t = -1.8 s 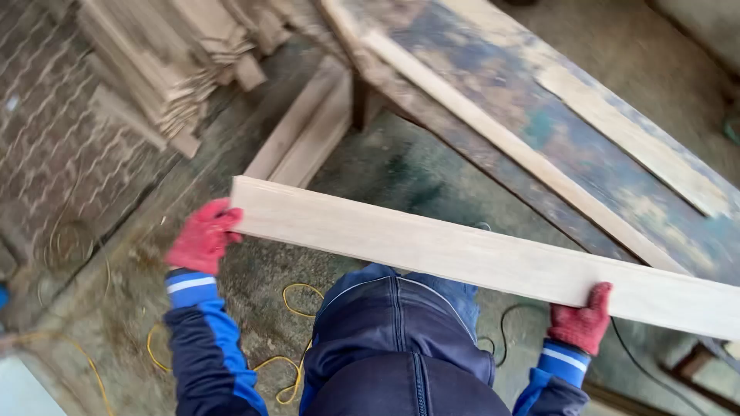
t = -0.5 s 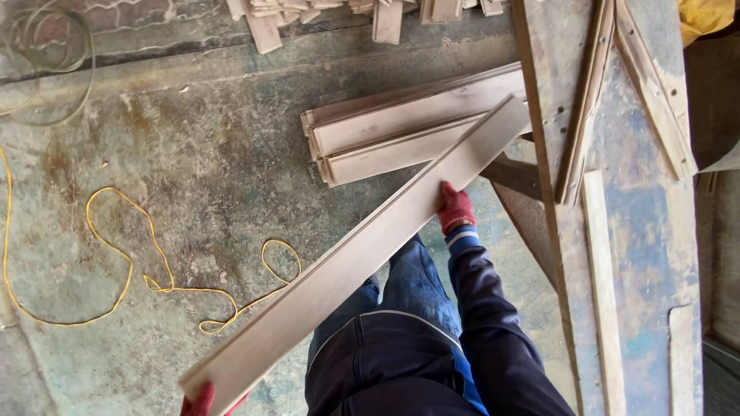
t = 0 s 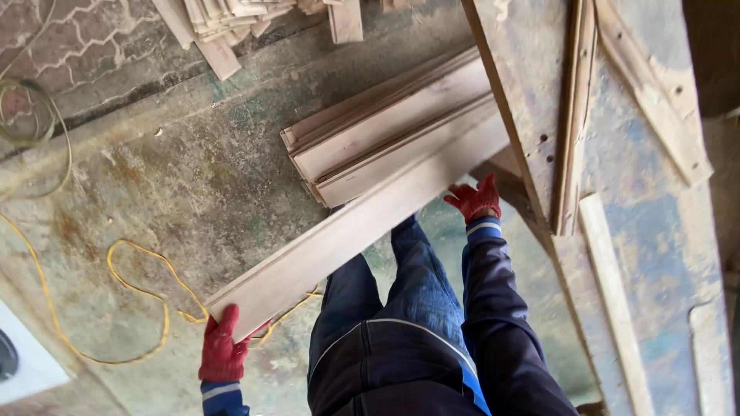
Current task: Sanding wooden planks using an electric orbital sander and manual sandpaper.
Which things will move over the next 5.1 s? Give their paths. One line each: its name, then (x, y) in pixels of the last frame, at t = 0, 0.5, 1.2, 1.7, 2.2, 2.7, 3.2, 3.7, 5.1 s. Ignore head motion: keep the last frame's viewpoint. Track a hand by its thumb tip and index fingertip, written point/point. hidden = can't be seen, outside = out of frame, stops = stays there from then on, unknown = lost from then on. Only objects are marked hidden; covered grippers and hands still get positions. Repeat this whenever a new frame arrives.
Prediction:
pale wooden plank: (376, 216) (393, 182) (427, 161) (435, 178) (435, 178) (435, 178) hidden hidden hidden
left hand: (232, 317)/(230, 301) (270, 274)/(266, 272) (337, 219)/(327, 218) (348, 246)/(361, 243) outside outside outside outside outside
right hand: (492, 178)/(470, 180) (344, 231)/(342, 234) (456, 332)/(455, 334) outside/(513, 383) outside outside outside outside outside

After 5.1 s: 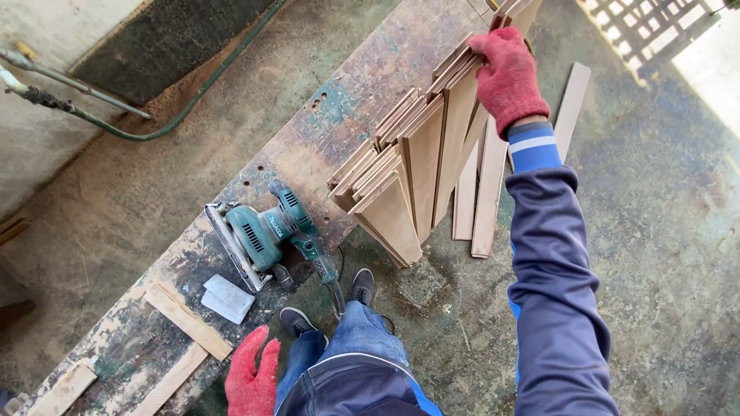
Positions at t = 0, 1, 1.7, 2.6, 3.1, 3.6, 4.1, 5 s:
pale wooden plank: (472, 110) (548, 174) (500, 282) (557, 351) (648, 329) (611, 315) (573, 251) (564, 219)
left hand: (276, 351)/(265, 338) (268, 375)/(256, 358) outside/(316, 399) (525, 306)/(529, 306) (625, 288)/(628, 285) (581, 249)/(586, 242) (508, 205)/(521, 204) (464, 326)/(456, 316)
right hand: (485, 59)/(472, 43) (637, 169)/(646, 139) (568, 273)/(580, 272) (617, 406)/(604, 395) outside (717, 352)/(708, 334) (599, 224)/(600, 209) (566, 153)/(578, 143)

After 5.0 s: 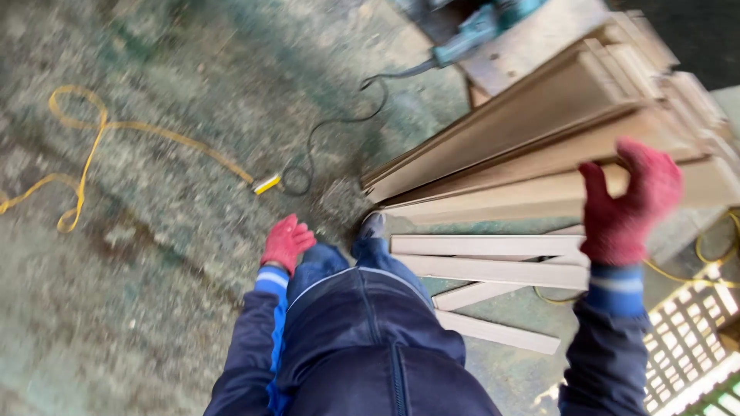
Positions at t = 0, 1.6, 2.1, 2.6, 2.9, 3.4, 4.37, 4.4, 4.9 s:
pale wooden plank: hidden (313, 62) outside outside outside outside outside stops
left hand: (290, 226)/(293, 219) (263, 81)/(255, 72) outside outside outside outside outside outside outside

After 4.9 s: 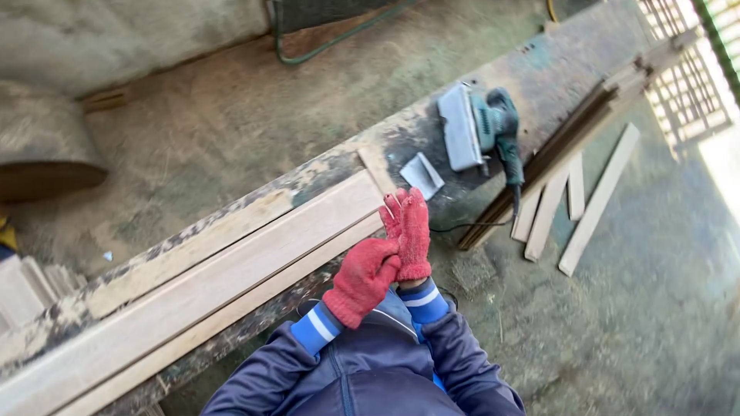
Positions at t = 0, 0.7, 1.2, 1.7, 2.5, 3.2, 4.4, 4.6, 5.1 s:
teal electric orbital sander: (483, 127) (483, 127) (452, 133) (449, 136) (460, 250) (77, 375) outside outside outside
left hand: (402, 264)/(398, 249) (424, 271)/(431, 260) (263, 264)/(264, 267) (273, 293)/(270, 289) (282, 359)/(278, 353) (170, 415)/(176, 371) outside outside outside
right hand: (412, 203)/(416, 188) (465, 161)/(460, 159) (465, 175)/(469, 166) (454, 185)/(445, 169) (449, 319)/(442, 266) (144, 382)/(147, 365) (33, 313)/(46, 289) outside outside

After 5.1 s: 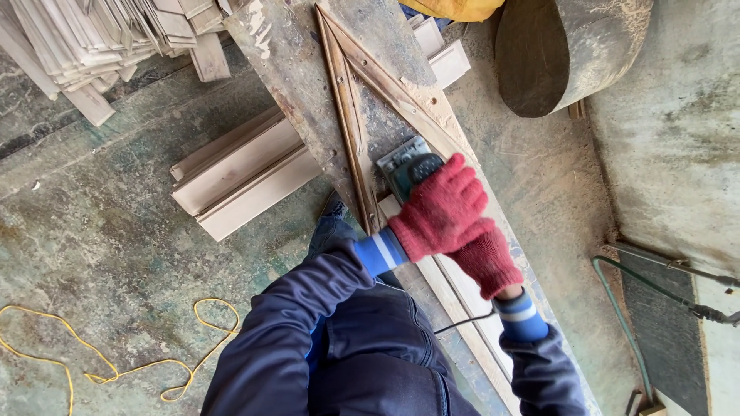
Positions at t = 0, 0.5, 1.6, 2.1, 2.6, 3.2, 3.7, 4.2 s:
teal electric orbital sander: (419, 179) (488, 265) (424, 176) (421, 183) (457, 255) (490, 324) (459, 253) (413, 169)
left hand: (500, 222)/(478, 197) (544, 332)/(542, 308) (487, 211)/(458, 211) (471, 218)/(455, 216) (496, 292)/(478, 285) (517, 389)/(499, 374) (505, 306)/(477, 297) (469, 196)/(439, 196)
right hand: (438, 234)/(455, 229) (496, 332)/(503, 320) (436, 220)/(449, 204) (437, 226)/(445, 213) (451, 307)/(470, 294) (481, 369)/(485, 363) (461, 294)/(471, 293) (420, 214)/(431, 201)

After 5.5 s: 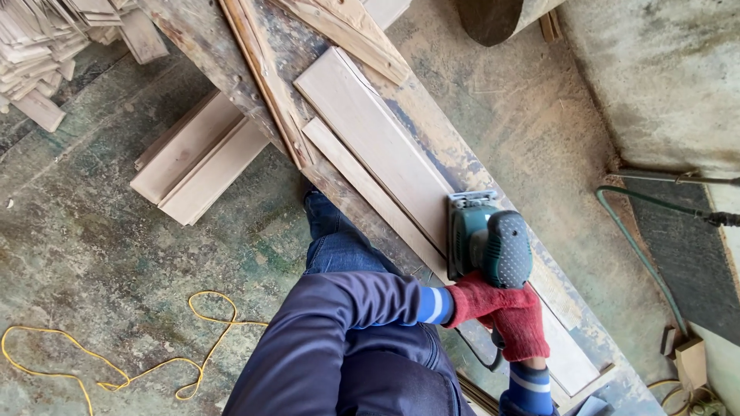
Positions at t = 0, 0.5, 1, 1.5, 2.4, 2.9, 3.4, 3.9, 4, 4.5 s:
teal electric orbital sander: (488, 245) (466, 227) (366, 144) (328, 115) (499, 329) (517, 366) (483, 255) (443, 192) (448, 204) (519, 285)
left hand: (525, 301)/(513, 292) (504, 283)/(496, 282) (420, 160)/(411, 170) (381, 138)/(371, 141) (540, 407)/(510, 371) outside (535, 305)/(500, 287) (511, 210)/(482, 204) (516, 220)/(488, 214) (585, 318)/(543, 295)
right hand: (487, 293)/(496, 282) (473, 276)/(478, 275) (376, 197)/(392, 184) (358, 172)/(378, 170) (478, 377)/(483, 373) (495, 406)/(500, 401) (496, 304)/(500, 296) (475, 229)/(484, 215) (477, 245)/(479, 217) (543, 346)/(551, 321)

